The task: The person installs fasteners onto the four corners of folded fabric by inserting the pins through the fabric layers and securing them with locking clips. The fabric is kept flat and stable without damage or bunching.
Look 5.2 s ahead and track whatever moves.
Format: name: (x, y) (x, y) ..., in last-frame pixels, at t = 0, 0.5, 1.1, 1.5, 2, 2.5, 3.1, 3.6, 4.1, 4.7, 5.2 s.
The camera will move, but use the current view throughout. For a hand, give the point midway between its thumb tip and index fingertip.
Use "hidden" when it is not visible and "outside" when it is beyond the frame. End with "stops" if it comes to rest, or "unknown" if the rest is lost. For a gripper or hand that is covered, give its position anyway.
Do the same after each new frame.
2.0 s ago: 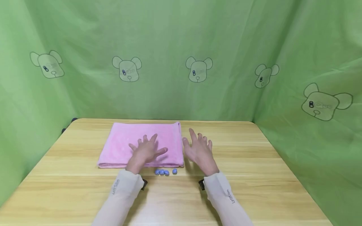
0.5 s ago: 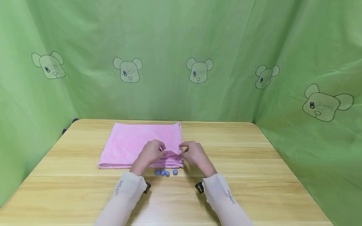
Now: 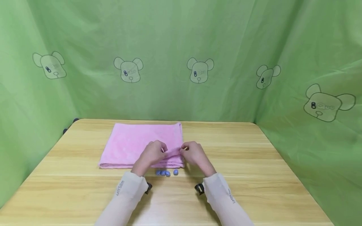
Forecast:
thin metal pin: hidden hidden hidden hidden hidden hidden (195, 148) (185, 148) hidden hidden hidden
left hand: (177, 154) (184, 151) stops
right hand: (189, 149) (188, 149) (189, 147) (199, 146) (208, 151) (210, 155) (205, 148) (192, 149) unknown

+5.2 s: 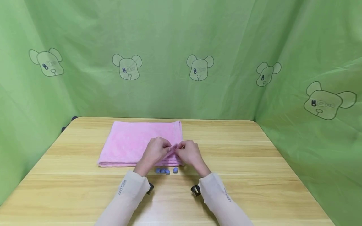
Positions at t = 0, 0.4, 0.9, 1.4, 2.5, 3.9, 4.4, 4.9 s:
small blue locking clip: (175, 170) (175, 170) (175, 170) (175, 170) (175, 170) hidden hidden (170, 150)
left hand: (182, 149) (180, 146) (182, 148) (182, 148) (182, 147) (186, 170) (184, 168) (181, 151)

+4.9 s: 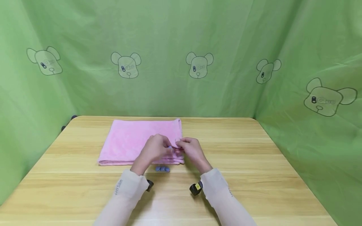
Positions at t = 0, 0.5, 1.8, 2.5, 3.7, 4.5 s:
small blue locking clip: (170, 148) (171, 139) (172, 139) (175, 139) stops
left hand: (181, 150) (181, 139) stops

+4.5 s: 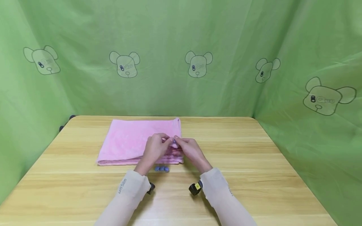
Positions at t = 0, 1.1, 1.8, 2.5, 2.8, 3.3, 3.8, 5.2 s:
small blue locking clip: (174, 140) (161, 129) hidden hidden hidden hidden hidden hidden
left hand: (182, 140) (168, 137) (155, 142) (176, 148) (179, 156) (176, 149) (177, 147) (178, 145)
right hand: (182, 140) (185, 140) (185, 141) (186, 141) (186, 141) (185, 144) (186, 143) (200, 147)

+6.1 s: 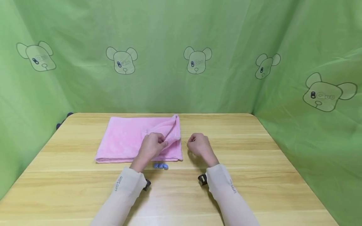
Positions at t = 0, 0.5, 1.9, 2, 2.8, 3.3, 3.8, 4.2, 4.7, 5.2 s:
thin metal pin: (189, 142) (179, 144) hidden hidden hidden hidden hidden hidden (171, 141) (172, 140)
right hand: (198, 144) (188, 144) (182, 145) stops

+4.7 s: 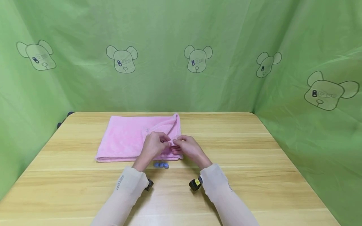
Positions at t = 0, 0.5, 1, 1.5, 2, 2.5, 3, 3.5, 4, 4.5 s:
small blue locking clip: (157, 165) (157, 165) (157, 165) (159, 158) (161, 151) (163, 144) (167, 135) (169, 136) stops
left hand: (180, 143) (180, 143) (173, 143) (165, 164) (166, 164) (173, 144) (177, 135) stops

